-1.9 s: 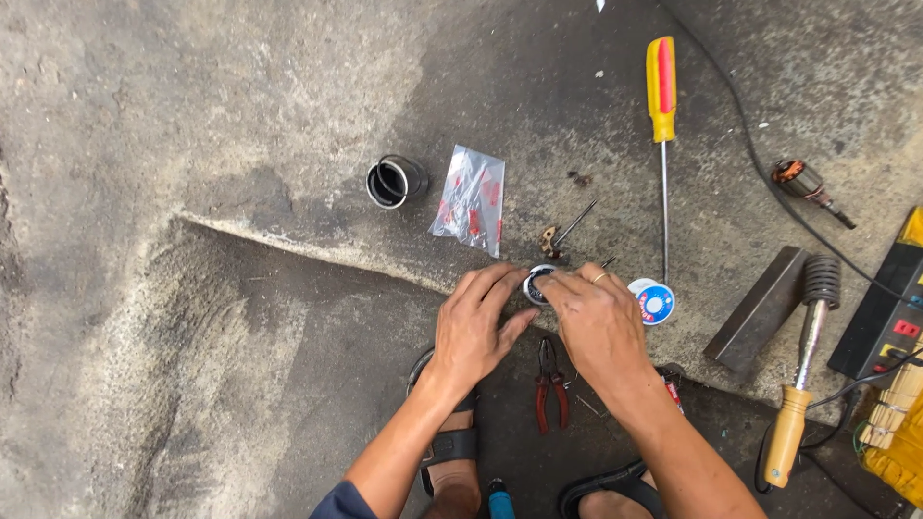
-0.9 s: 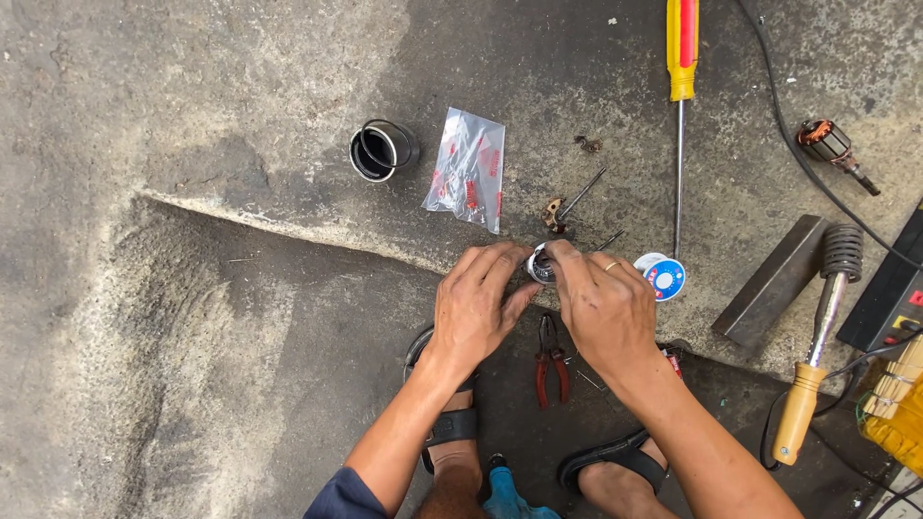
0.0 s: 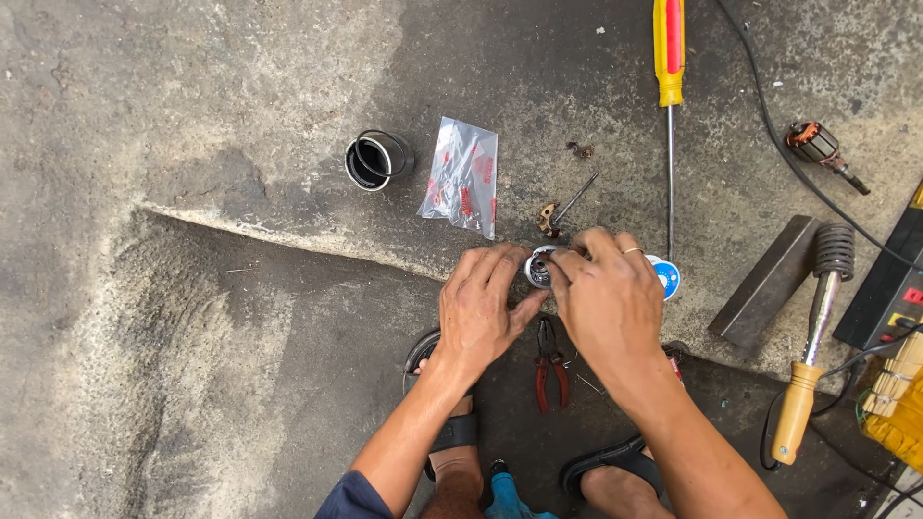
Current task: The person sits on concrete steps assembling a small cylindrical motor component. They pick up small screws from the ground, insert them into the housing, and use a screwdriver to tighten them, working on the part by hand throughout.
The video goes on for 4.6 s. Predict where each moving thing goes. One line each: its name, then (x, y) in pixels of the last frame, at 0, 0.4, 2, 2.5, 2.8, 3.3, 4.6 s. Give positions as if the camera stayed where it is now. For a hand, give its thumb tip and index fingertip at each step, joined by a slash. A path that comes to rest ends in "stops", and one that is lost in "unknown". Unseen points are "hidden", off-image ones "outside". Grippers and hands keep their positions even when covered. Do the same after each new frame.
brown brush holder plate: (548, 219) (548, 219) (548, 219) (548, 219) (548, 219) (557, 222) (536, 310)
left hand: (542, 292)/(528, 254) (541, 290)/(528, 254) (543, 291)/(525, 264) (535, 300)/(529, 257) (433, 362)/(421, 339) (340, 405)/(339, 394) (528, 323)/(526, 298)
right hand: (553, 265)/(556, 262) (553, 259)/(553, 265) (558, 272)/(564, 250) (651, 292)/(664, 275) (709, 336)/(719, 317) (589, 249)/(545, 227) (553, 334)/(554, 302)

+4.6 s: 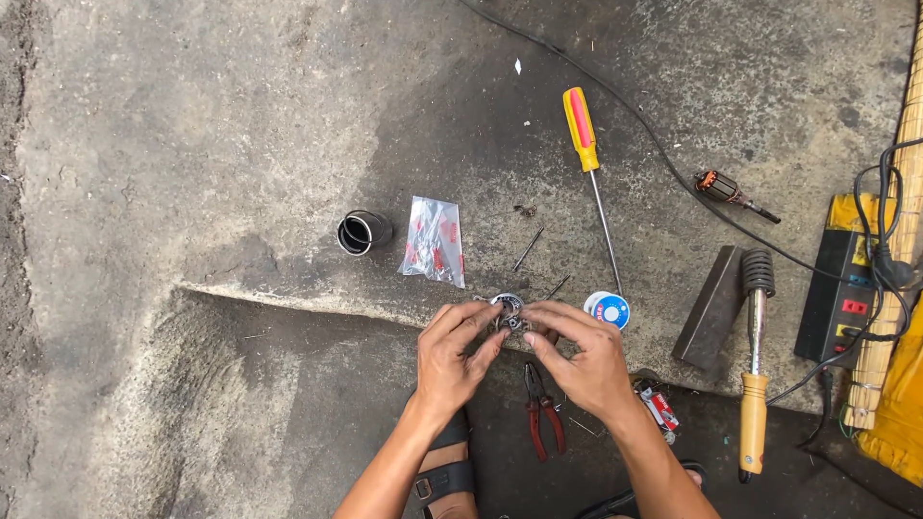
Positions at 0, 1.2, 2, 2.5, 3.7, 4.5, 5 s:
brown brush holder plate: (511, 321) (510, 306) (515, 303) (513, 308) stops
left hand: (503, 330)/(499, 308) (518, 328)/(504, 282) (520, 318)/(508, 292) (524, 325)/(503, 303) stops
right hand: (527, 340)/(525, 313) (524, 328)/(523, 315) (531, 320)/(531, 298) stops

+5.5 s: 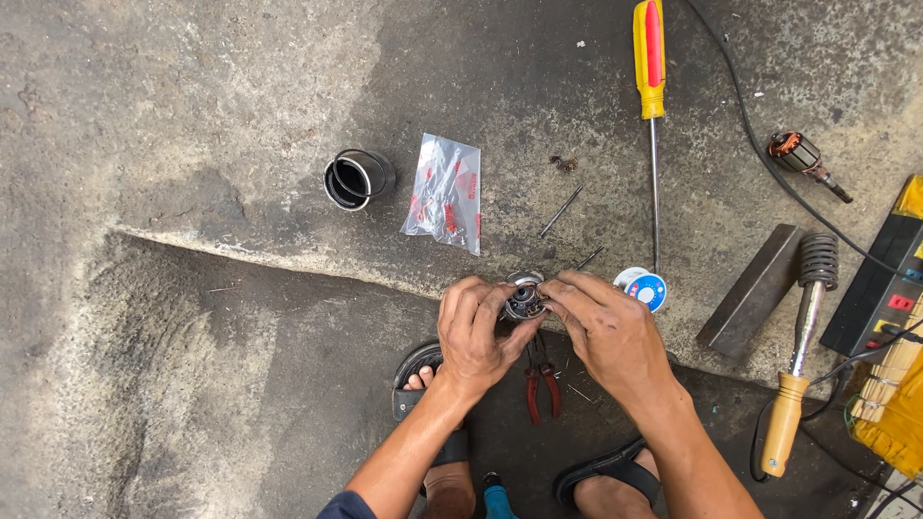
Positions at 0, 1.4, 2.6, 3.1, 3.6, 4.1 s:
small carbon brush with wire: (562, 163) (562, 163) (562, 163) (554, 158) (643, 264) (559, 296)
left hand: (537, 310)/(513, 286) (540, 313)/(513, 279) (545, 313)/(517, 272) (529, 317)/(528, 270) (544, 313)/(519, 271) (529, 314)/(520, 274)
right hand: (557, 302)/(547, 292) (548, 297)/(541, 283) (648, 262)/(653, 250) (561, 176)/(560, 158) (647, 271)/(658, 258) (567, 310)/(572, 291)

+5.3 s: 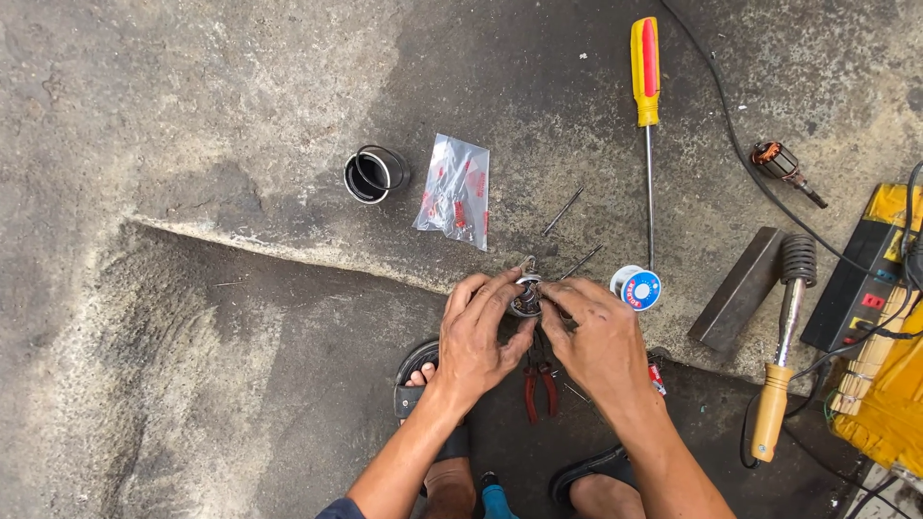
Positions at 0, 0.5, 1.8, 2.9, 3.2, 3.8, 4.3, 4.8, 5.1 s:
left hand: (528, 316)/(525, 284) (527, 318)/(522, 286) (529, 318)/(521, 286) (530, 317)/(528, 309) (529, 319)/(527, 311) (532, 318)/(529, 315) (531, 315)/(538, 311) (523, 316)/(540, 319) (524, 315)/(540, 318)
right hand: (547, 306)/(541, 296) (555, 303)/(544, 290) (550, 300)/(538, 289) (549, 298)/(543, 292) (550, 300)/(544, 294) (548, 301)/(551, 302) (552, 309)/(558, 311) (555, 314)/(558, 309) (554, 314)/(556, 302)

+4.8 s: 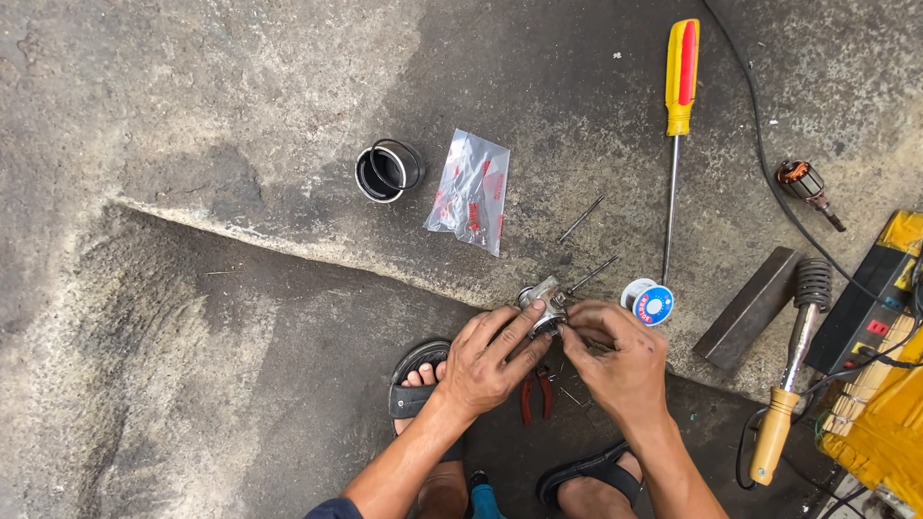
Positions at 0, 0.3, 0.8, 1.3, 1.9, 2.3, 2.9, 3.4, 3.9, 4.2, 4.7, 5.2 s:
left hand: (533, 333)/(550, 336) (535, 332)/(550, 335) (533, 327)/(545, 322) (535, 326)/(547, 314) (537, 324)/(543, 313) (535, 324)/(548, 313) (537, 323)/(540, 309) (541, 334)/(541, 320) (540, 334)/(541, 324) (538, 334)/(541, 320) (539, 332)/(535, 314) (546, 334)/(534, 316)
right hand: (565, 330)/(568, 326) (563, 330)/(566, 318) (562, 318)/(568, 300) (558, 313)/(562, 296) (563, 313)/(561, 295) (561, 313)/(560, 297) (562, 314)/(551, 300) (552, 317)/(554, 296) stops

